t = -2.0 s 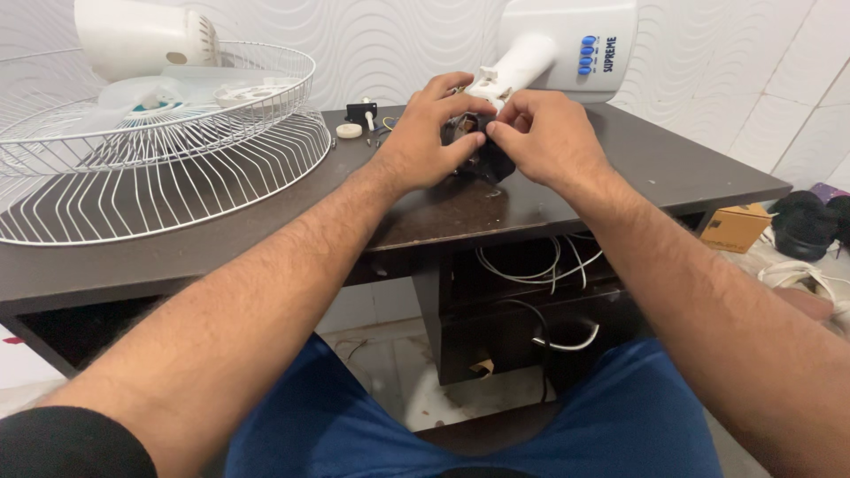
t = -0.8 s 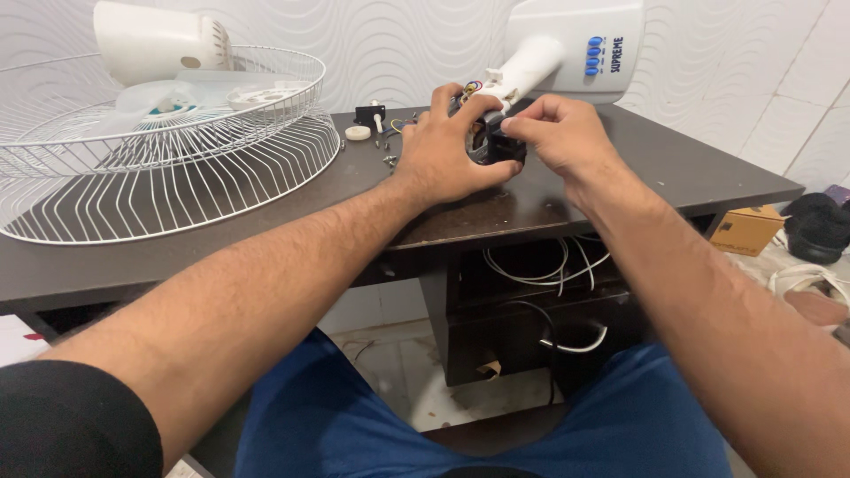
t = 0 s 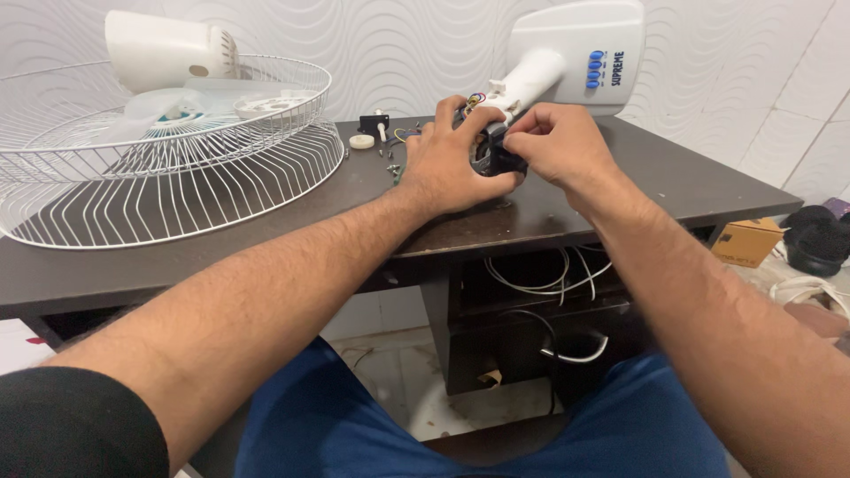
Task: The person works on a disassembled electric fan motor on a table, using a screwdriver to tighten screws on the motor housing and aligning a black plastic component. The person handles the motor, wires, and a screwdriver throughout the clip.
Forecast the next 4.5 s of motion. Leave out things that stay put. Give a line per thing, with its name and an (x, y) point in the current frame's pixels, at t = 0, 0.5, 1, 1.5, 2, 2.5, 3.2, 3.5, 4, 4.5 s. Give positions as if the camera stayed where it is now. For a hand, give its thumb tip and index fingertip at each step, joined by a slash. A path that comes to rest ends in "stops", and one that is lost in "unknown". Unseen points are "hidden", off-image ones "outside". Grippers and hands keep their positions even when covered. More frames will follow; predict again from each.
left hand: (513, 188)/(500, 116) (512, 188)/(499, 116) (512, 188)/(499, 118) (512, 188)/(501, 120) (510, 185)/(496, 119) (515, 190)/(500, 119) (518, 186)/(501, 116) (519, 192)/(499, 112) (418, 143)/(397, 126) (406, 182)/(379, 171)
right hand: (508, 141)/(508, 139) (504, 142)/(511, 138) (504, 143)/(512, 140) (501, 144)/(513, 140) (508, 140)/(517, 155) (507, 145)/(510, 145) (538, 121)/(534, 136) (554, 115)/(543, 135) (542, 151)/(541, 144) (541, 148)/(539, 149)

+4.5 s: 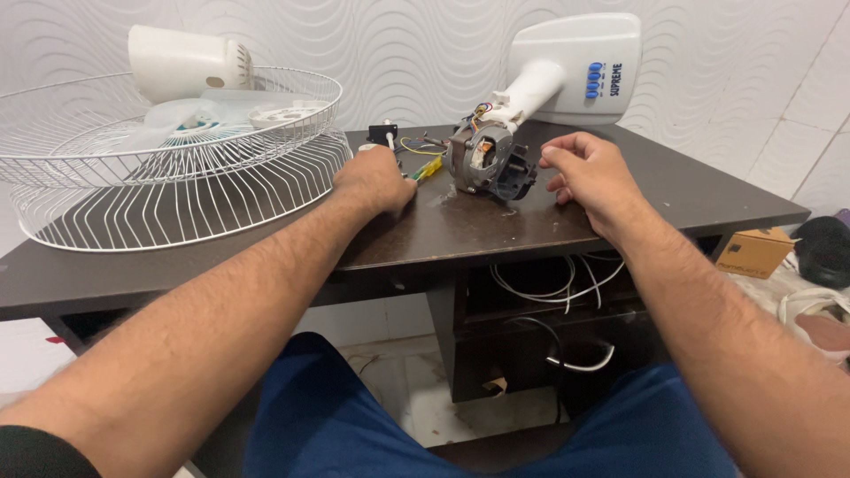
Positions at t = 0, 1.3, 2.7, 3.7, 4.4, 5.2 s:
green-handled screwdriver: (413, 177) (452, 105) (497, 118) stops
black plastic gearbox housing: (513, 175) (513, 175) (513, 164) (506, 157) stops
left hand: (412, 186)/(385, 175) (514, 155)/(439, 126) (520, 194)/(465, 120) (519, 187)/(466, 114) stops
right hand: (547, 151)/(545, 152) (571, 157)/(582, 156) (541, 134)/(540, 142) (556, 131)/(557, 135) (530, 134)/(532, 130) (507, 138)/(511, 132)

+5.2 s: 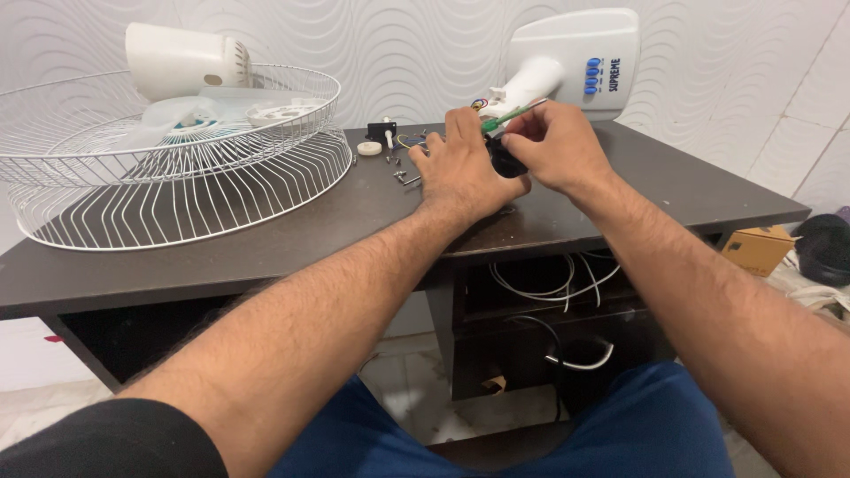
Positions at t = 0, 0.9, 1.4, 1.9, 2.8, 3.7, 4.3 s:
right hand: (507, 140)/(512, 134) (507, 146)/(512, 146) (516, 148)/(524, 148) (512, 145)/(522, 143) (505, 161)/(508, 155) (512, 147)/(513, 137) (508, 144)/(510, 142)

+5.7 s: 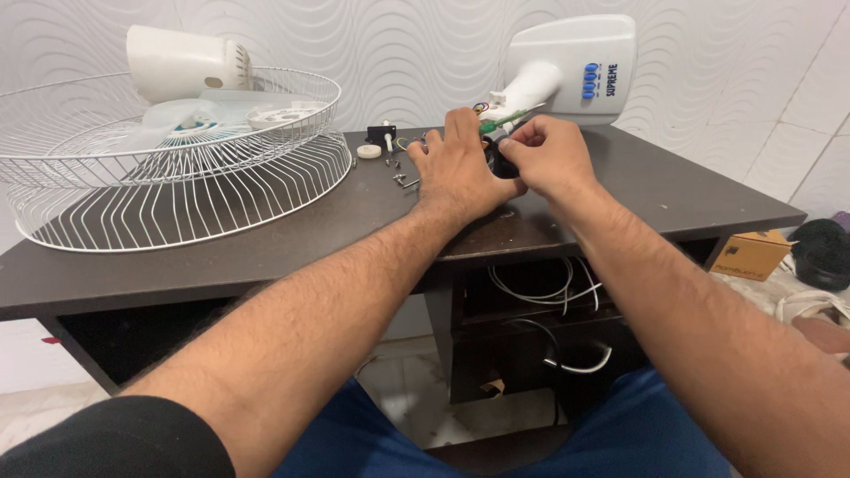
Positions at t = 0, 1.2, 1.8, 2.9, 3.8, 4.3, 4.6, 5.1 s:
green-handled screwdriver: (498, 122) (498, 124) (513, 105) (539, 157) (537, 155) stops
left hand: (519, 191)/(469, 121) (525, 190)/(470, 119) (526, 189)/(474, 116) (523, 190)/(495, 126) stops
right hand: (503, 142)/(509, 147) (524, 134)/(523, 125) (532, 81)/(518, 82) (550, 164)/(541, 152) (549, 152)/(542, 152) (551, 162)/(557, 164) (548, 162)/(555, 167) (542, 152)/(558, 168)

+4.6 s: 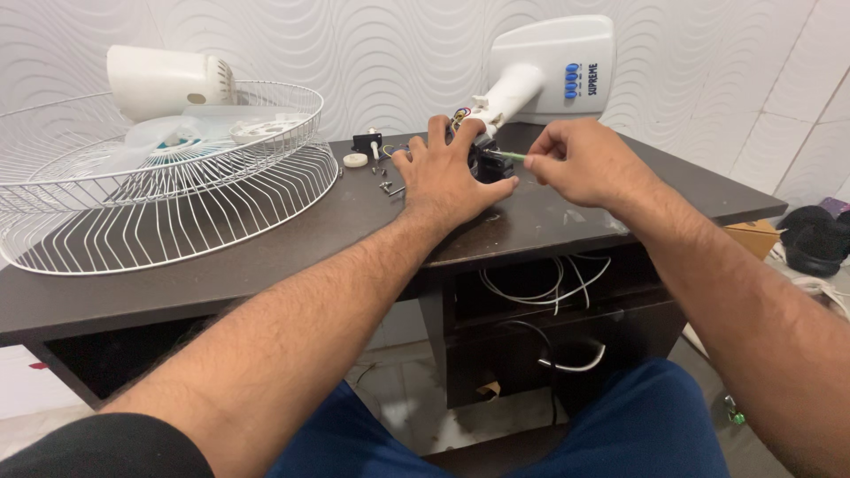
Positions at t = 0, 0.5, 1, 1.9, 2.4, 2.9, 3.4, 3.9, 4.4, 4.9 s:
right hand: (530, 163)/(537, 167) (524, 153)/(540, 168) (530, 153)/(542, 157) (531, 161)/(540, 160) (533, 157)/(537, 160) (533, 157)/(536, 157) (535, 156)/(537, 156) (542, 150)/(546, 155) (540, 152)/(540, 150) (539, 151)/(540, 150)

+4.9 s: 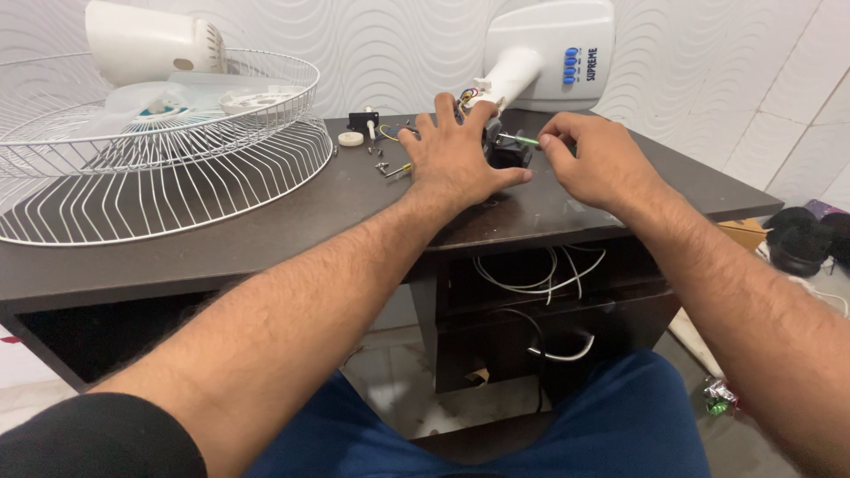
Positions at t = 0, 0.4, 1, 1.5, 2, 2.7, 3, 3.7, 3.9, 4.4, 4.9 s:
green-handled screwdriver: (533, 142) (549, 129) (538, 151) (536, 150) (525, 153) (518, 152) (517, 152) (546, 126) (515, 114) (510, 109) (509, 117)
left hand: (522, 184)/(488, 110) (525, 175)/(490, 112) (479, 186)/(495, 113) (475, 182)/(488, 111) (480, 180)/(491, 113) (490, 170)/(490, 115) stops
right hand: (543, 139)/(543, 138) (520, 152)/(534, 142) (516, 172)/(534, 153) (510, 168)/(541, 151) (503, 172)/(537, 155) (498, 171)/(533, 153) (499, 171)/(531, 153) (529, 137)/(545, 137) (496, 143)/(519, 137) (497, 136)/(504, 139) (491, 135)/(507, 140)

